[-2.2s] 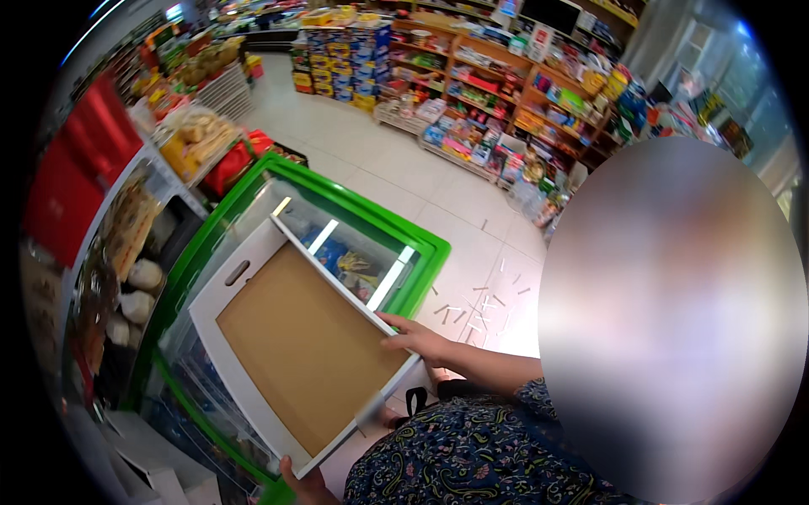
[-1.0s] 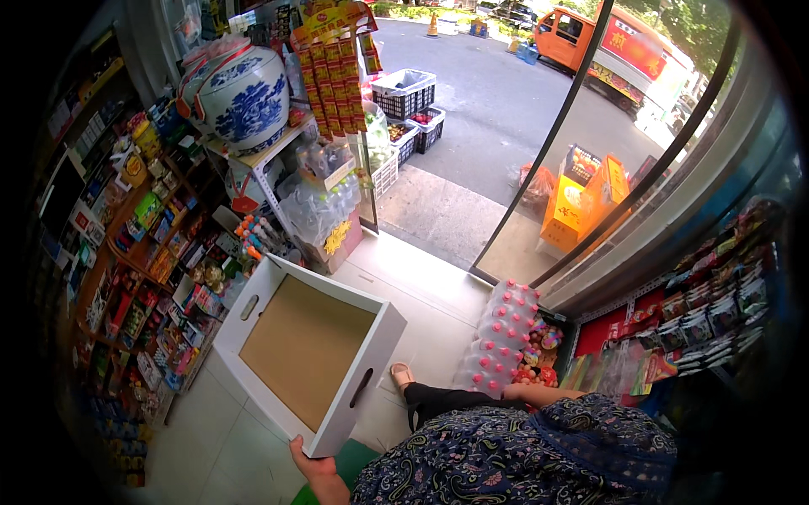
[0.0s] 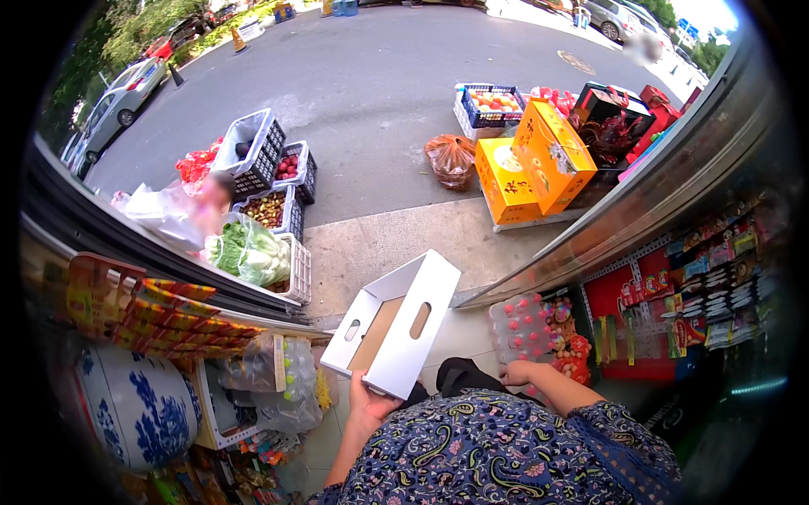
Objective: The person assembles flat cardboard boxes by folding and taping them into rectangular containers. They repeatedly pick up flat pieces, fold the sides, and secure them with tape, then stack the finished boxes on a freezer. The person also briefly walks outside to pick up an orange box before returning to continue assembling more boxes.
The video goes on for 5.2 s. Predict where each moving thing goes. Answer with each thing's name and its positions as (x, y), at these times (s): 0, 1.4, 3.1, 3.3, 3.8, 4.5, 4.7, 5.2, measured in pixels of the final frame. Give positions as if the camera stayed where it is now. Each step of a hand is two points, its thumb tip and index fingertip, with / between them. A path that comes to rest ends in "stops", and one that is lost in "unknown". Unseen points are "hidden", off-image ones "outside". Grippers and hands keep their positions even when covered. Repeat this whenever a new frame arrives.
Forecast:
white cardboard tray box: (392, 324) (346, 134) (400, 106) (405, 104) (429, 100) (441, 95) stops
left hand: (368, 367)/(388, 356) (339, 142)/(352, 150) (372, 105)/(375, 115) (385, 113)/(375, 109) (418, 102)/(401, 100) (424, 98)/(408, 94) (426, 103)/(410, 100) (447, 98)/(430, 96)
right hand: (505, 383)/(500, 379) (465, 212)/(467, 216) (485, 218)/(487, 224) (517, 176)/(519, 177) (532, 158)/(534, 157) (543, 130)/(543, 134) (566, 141)/(571, 142) (561, 158)/(565, 167)

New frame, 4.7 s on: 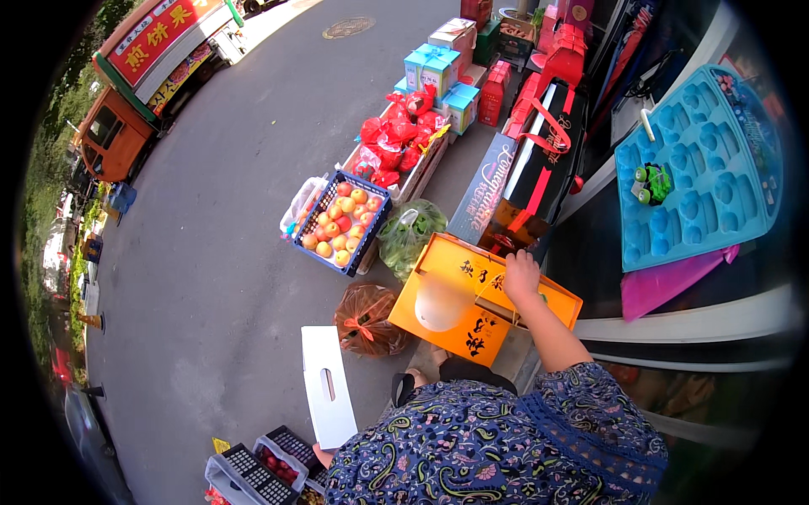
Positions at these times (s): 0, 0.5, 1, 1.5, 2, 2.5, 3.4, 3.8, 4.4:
white cardboard tray box: (327, 385) (329, 400) (325, 394) (326, 384) (321, 360) (330, 344) (324, 370) (345, 369) (375, 334)
orange gift box with cord handles: (501, 282) (501, 282) (494, 282) (495, 290) (521, 345) (563, 401) (579, 198) (574, 195) (581, 198)
left hand: (344, 440)/(317, 432) (344, 403)/(317, 397) (345, 407)/(317, 402) (343, 427)/(314, 420) (325, 418)/(296, 394) (298, 379)/(312, 375) (310, 413)/(316, 407) (314, 417)/(325, 410) (343, 389)/(354, 382)
right hand: (508, 273)/(513, 264) (506, 279)/(513, 271) (499, 271)/(497, 268) (494, 297)/(493, 296) (585, 364)/(588, 362) (665, 385)/(668, 381) (626, 131)/(626, 136) (622, 105)/(625, 116) (603, 131)/(610, 122)

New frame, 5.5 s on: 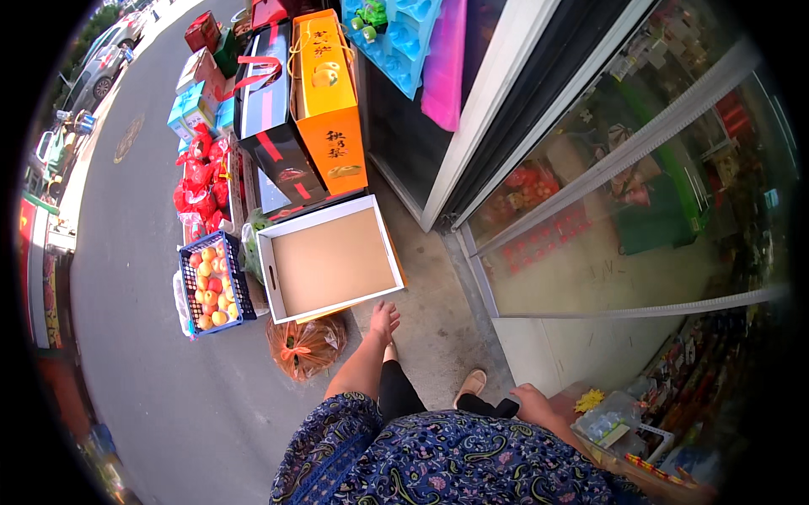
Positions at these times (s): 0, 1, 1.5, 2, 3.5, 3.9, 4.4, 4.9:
white cardboard tray box: hidden outside outside outside outside (718, 23) (742, 78) (701, 56)
white cardboard tray box: hidden outside outside outside outside outside (661, 7) (679, 135)
left hand: (392, 303)/(381, 301) (581, 296)/(577, 299) (588, 182)/(584, 183) (637, 111)/(632, 110) (672, 2)/outside (677, 6)/(694, 2) (697, 49)/(717, 43) (719, 139)/(717, 109)
right hand: (511, 407)/(511, 393) (620, 328)/(618, 319) (639, 329)/(637, 329) (714, 192)/(717, 184) unknown

